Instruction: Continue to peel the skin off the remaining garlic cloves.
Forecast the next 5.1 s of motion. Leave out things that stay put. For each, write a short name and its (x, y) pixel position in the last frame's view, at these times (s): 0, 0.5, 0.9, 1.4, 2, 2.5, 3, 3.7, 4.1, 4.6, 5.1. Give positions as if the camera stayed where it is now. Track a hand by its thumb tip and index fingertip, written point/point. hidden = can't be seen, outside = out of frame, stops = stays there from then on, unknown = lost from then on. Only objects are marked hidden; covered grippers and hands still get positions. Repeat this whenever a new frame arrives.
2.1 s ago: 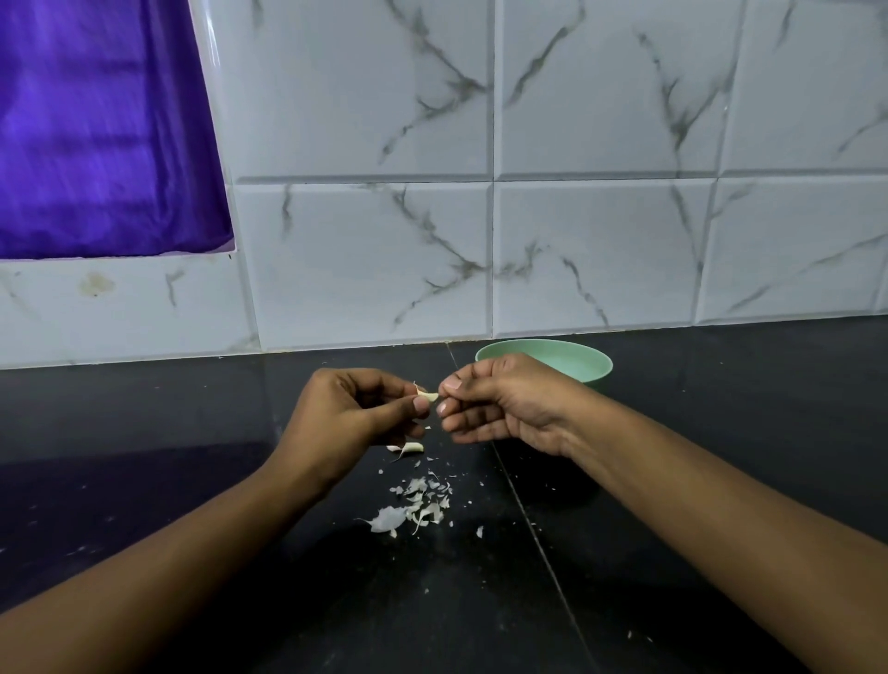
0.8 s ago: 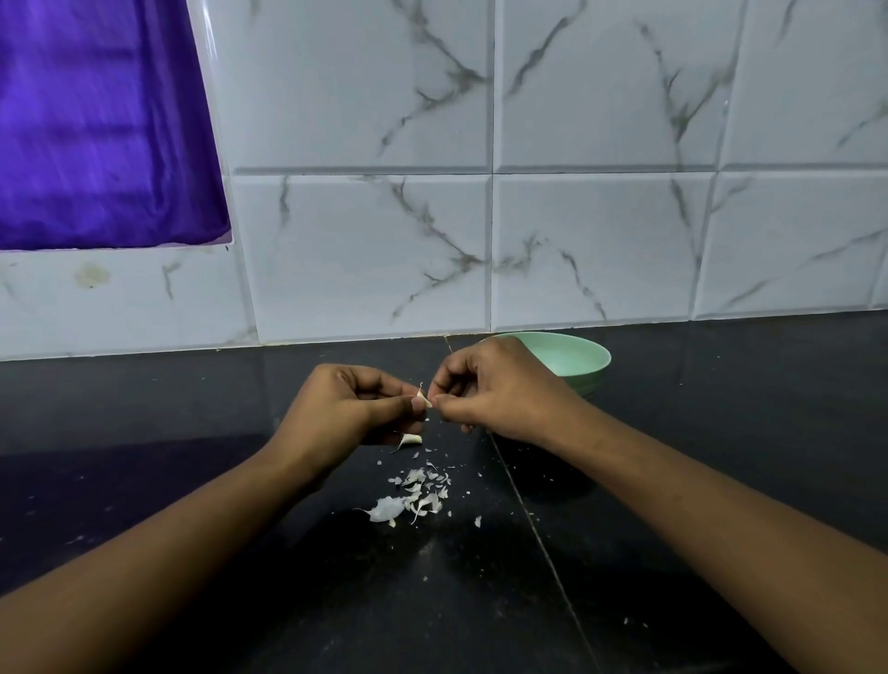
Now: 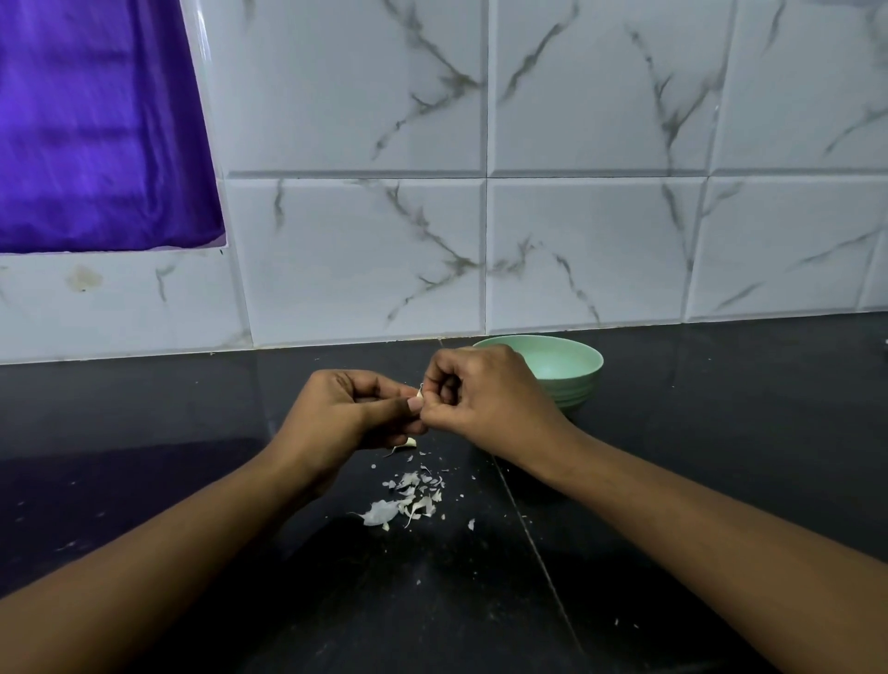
small garlic clove: (419, 396) (412, 387) (412, 385) (416, 376) (406, 371) (418, 387) (421, 386) (422, 391) (426, 381) (413, 376) (423, 390)
left hand: (424, 405)/(422, 404) (410, 392)/(411, 390) (416, 391)/(414, 391) (420, 390)/(414, 386) (404, 380)/(397, 373) (415, 392)/(409, 390) (426, 394)/(423, 390) (426, 398)/(421, 400) (423, 389)/(422, 385) (412, 389)/(419, 384) (420, 396)/(417, 399)
right hand: (408, 403)/(427, 402) (424, 407)/(428, 395) (414, 397)/(422, 397) (414, 390)/(430, 399) (418, 372)/(445, 411) (414, 391)/(419, 387) (429, 390)/(426, 390) (424, 392)/(431, 398) (427, 379)/(433, 383) (415, 383)/(422, 416) (427, 376)/(425, 373)

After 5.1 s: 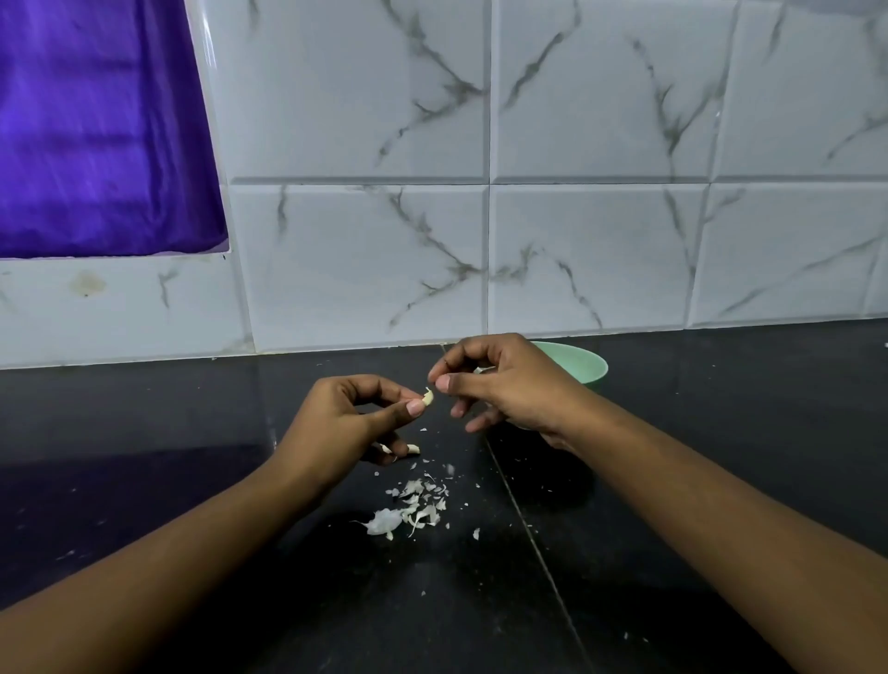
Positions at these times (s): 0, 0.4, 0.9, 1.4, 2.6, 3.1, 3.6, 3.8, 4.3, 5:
left hand: (423, 403)/(421, 407) (429, 409)/(422, 407) (430, 407)/(427, 403) (421, 409)/(415, 405) (418, 408)/(424, 402) (414, 411)/(411, 408) (407, 396)/(405, 400) (408, 396)/(404, 400) (411, 400)/(408, 400) (415, 400)/(425, 410)
right hand: (431, 383)/(429, 381) (434, 405)/(431, 406) (436, 392)/(438, 396) (435, 404)/(432, 409) (422, 412)/(436, 404) (425, 424)/(447, 427) (432, 427)/(430, 420) (422, 421)/(458, 413) (413, 400)/(416, 393) (420, 397)/(411, 391)

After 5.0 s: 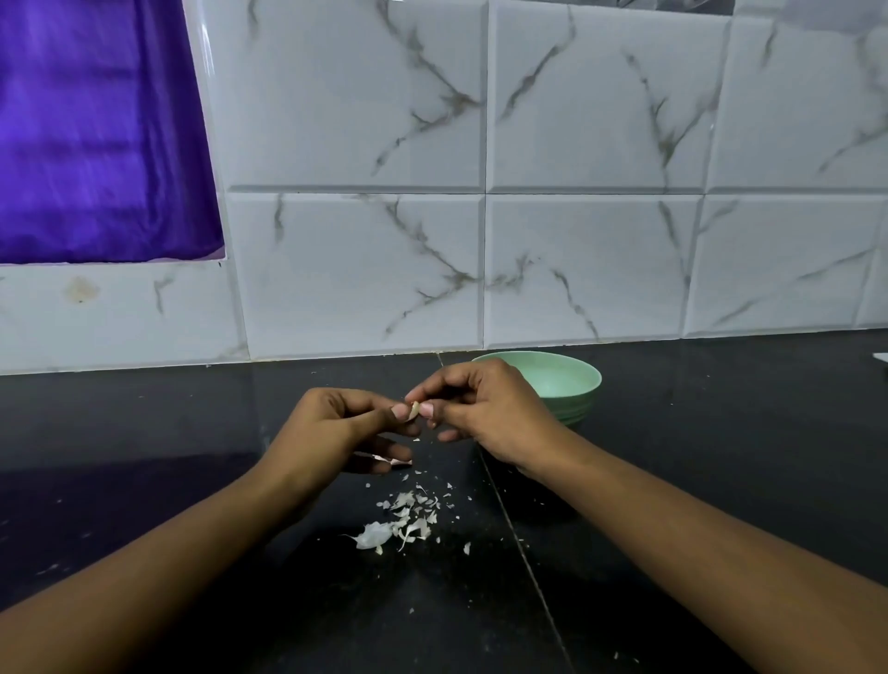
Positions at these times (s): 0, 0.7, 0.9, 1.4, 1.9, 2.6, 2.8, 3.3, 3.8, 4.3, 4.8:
small garlic clove: (413, 410) (415, 402) (416, 405) (416, 403) (416, 406) (406, 396) (406, 396) (411, 404) (402, 394) (407, 405) (409, 413)
left hand: (407, 412)/(417, 421) (418, 419)/(410, 415) (422, 419)/(413, 407) (422, 414)/(418, 405) (419, 416)/(421, 400) (401, 402)/(407, 392) (407, 408)/(407, 398) (405, 405)/(406, 400) (396, 395)/(400, 387) (406, 418)/(402, 404) (400, 413)/(405, 409)
right hand: (413, 408)/(403, 402) (410, 407)/(414, 409) (412, 411)/(419, 413) (404, 408)/(421, 412) (426, 396)/(422, 410) (434, 366)/(417, 392) (405, 405)/(412, 402) (406, 404)/(415, 414) (425, 375)/(444, 400) (407, 407)/(413, 407) (408, 421)/(410, 410)

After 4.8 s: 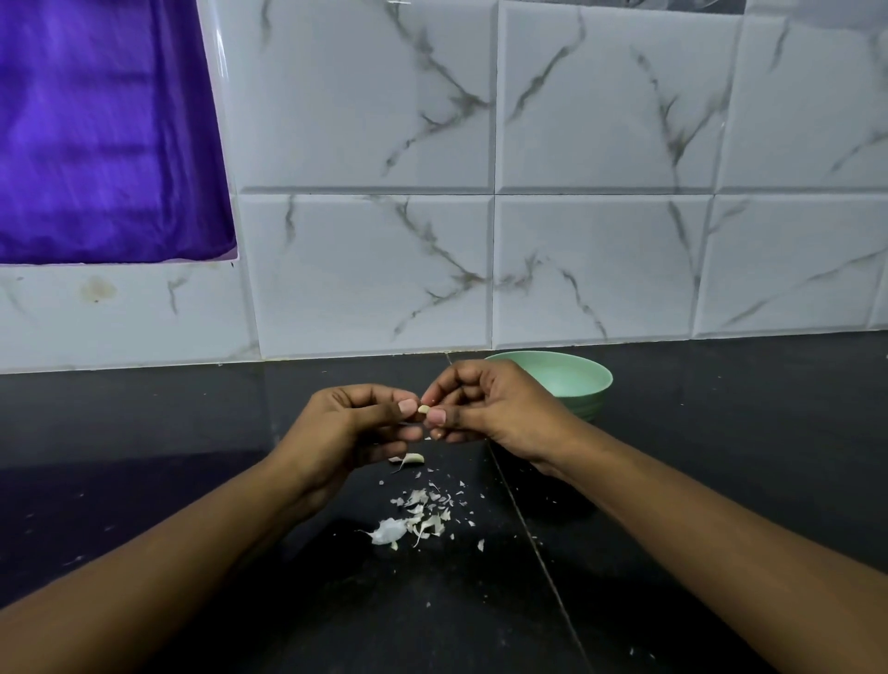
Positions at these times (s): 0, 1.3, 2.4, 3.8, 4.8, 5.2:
left hand: (415, 410)/(420, 406) (408, 408)/(414, 411) (413, 462)/(407, 406) (418, 427)/(402, 447) (418, 407)/(422, 412) (415, 409)/(414, 416)
right hand: (422, 418)/(424, 407) (426, 409)/(421, 391) (448, 447)/(440, 441) (433, 415)/(426, 410) (414, 417)/(423, 408) (414, 422)/(421, 413)

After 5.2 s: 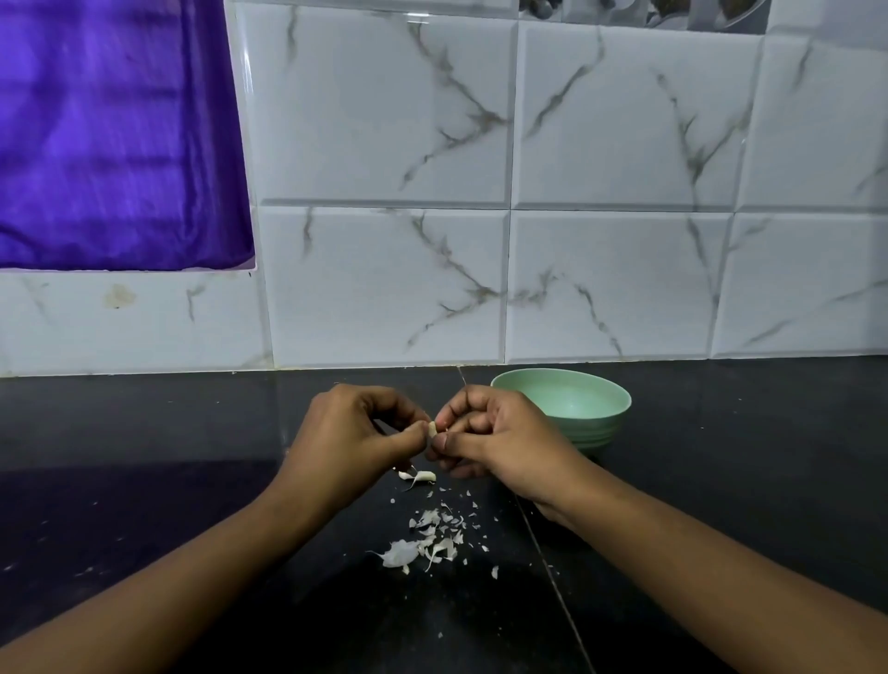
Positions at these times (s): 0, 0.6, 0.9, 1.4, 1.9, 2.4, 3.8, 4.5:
small garlic clove: (431, 428) (436, 422) (433, 427) (442, 420) (449, 429) (444, 422) stops
left hand: (429, 428)/(428, 435) (426, 421)/(430, 422) (434, 431)/(428, 433) (417, 432)/(413, 432) (436, 450)/(405, 464) (439, 434)/(442, 438) (398, 411)/(406, 426) (442, 418)/(433, 446)
right hand: (428, 441)/(435, 432) (432, 436)/(440, 425) (427, 440)/(437, 432) (436, 432)/(431, 420) (446, 430)/(443, 423) (437, 431)/(444, 420) (448, 424)/(457, 425) (429, 435)/(446, 431)

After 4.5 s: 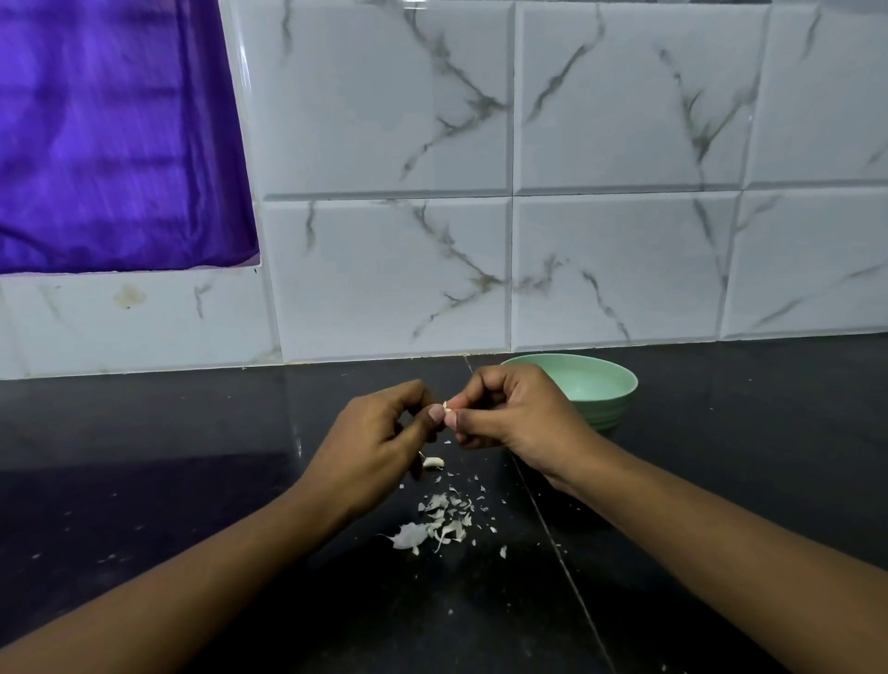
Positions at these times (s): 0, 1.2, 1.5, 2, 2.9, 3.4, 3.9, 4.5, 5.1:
left hand: (447, 402)/(439, 430) (434, 403)/(436, 428) (428, 405)/(427, 414) (438, 424)/(428, 454) (446, 415)/(422, 474) (453, 421)/(451, 422) (437, 413)/(441, 435) (434, 409)/(440, 428) (439, 413)/(442, 423)
right hand: (435, 419)/(451, 415) (455, 412)/(465, 411) (465, 413)/(467, 409) (462, 414)/(461, 408) (457, 422)/(465, 413) (449, 423)/(453, 411) (437, 423)/(439, 416) stops

